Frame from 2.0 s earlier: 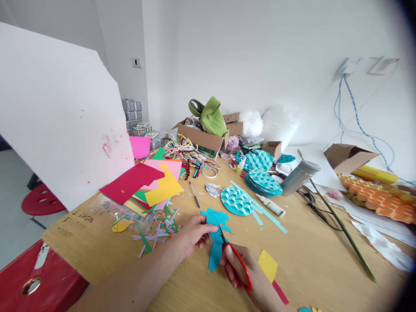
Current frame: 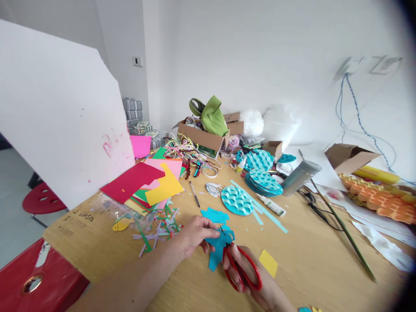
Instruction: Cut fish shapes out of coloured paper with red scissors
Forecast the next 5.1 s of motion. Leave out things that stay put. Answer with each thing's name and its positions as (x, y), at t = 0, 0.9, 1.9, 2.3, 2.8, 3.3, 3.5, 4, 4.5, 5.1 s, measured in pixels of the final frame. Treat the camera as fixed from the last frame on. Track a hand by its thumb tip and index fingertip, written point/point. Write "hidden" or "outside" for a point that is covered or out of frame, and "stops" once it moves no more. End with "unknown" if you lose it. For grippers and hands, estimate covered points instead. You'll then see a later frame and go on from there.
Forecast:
small blue paper piece: (220, 238) (221, 240) (221, 240) (221, 239) (221, 240) (221, 239) (221, 239) (217, 235) (216, 233) (215, 230)
left hand: (224, 234)/(220, 237) (225, 235)/(219, 236) (225, 235)/(220, 237) (224, 234)/(218, 236) (224, 235)/(219, 236) (223, 234)/(219, 236) (224, 234)/(219, 235) (221, 234)/(216, 221) (217, 232)/(213, 218) (221, 232)/(218, 224)
right hand: (233, 242)/(225, 268) (235, 243)/(226, 271) (229, 246)/(224, 271) (229, 244)/(225, 269) (227, 245)/(226, 270) (228, 245)/(224, 269) (229, 243)/(225, 269) (227, 245)/(223, 269) stops

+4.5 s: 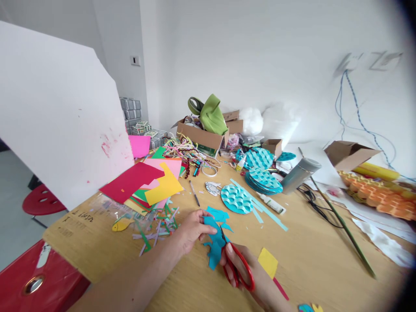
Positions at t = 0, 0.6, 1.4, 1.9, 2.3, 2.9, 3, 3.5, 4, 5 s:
left hand: (217, 230)/(212, 217) (221, 231)/(218, 223) stops

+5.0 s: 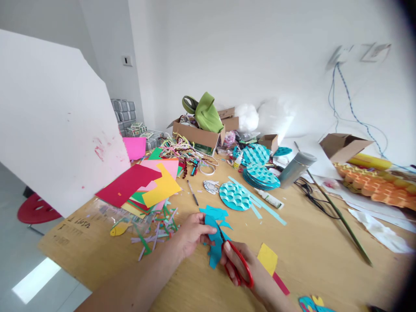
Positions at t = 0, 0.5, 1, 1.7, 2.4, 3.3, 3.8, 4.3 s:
left hand: (221, 230)/(217, 224) (220, 232)/(217, 224) (220, 232)/(217, 224) (221, 231)/(218, 224) (220, 230)/(219, 230) (221, 233)/(220, 235) stops

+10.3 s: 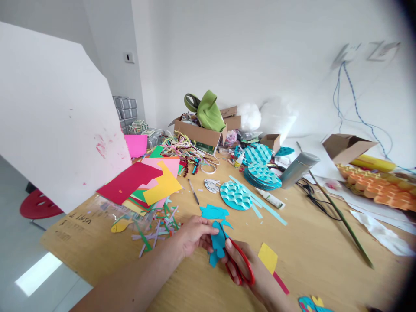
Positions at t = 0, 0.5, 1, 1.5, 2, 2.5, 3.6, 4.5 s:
small blue paper piece: (218, 239) (217, 240) (217, 241) (216, 242) (216, 242) (216, 242) (217, 241) (214, 228)
left hand: (222, 231)/(219, 234) (222, 229)/(218, 231) (222, 231)/(220, 234) (222, 234)/(220, 235) (222, 232)/(220, 235) (222, 234)/(219, 235) (222, 232)/(217, 233) (218, 229)/(214, 221)

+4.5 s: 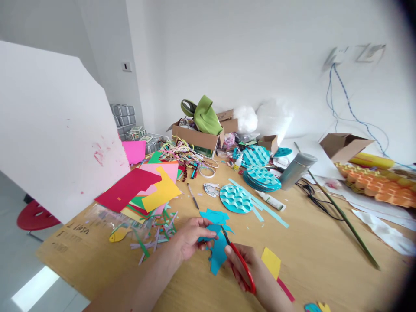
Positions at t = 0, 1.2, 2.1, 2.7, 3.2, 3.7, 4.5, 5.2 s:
red-handled scissors: (235, 254) (238, 249) (228, 257) (228, 256) (229, 257) (230, 254) (228, 256) (227, 263)
left hand: (218, 235)/(214, 227) (223, 232)/(222, 236) (220, 232)/(220, 234) (220, 231)/(221, 235) (220, 232)/(221, 235) (218, 226)/(217, 230) (215, 222)/(214, 222) (215, 230)/(212, 229)
right hand: (223, 244)/(228, 267) (226, 238)/(229, 260) (221, 246)/(218, 267) (219, 246)/(220, 268) (219, 246)/(220, 268) (220, 243)/(221, 265) (220, 246)/(219, 269) (217, 255)/(220, 278)

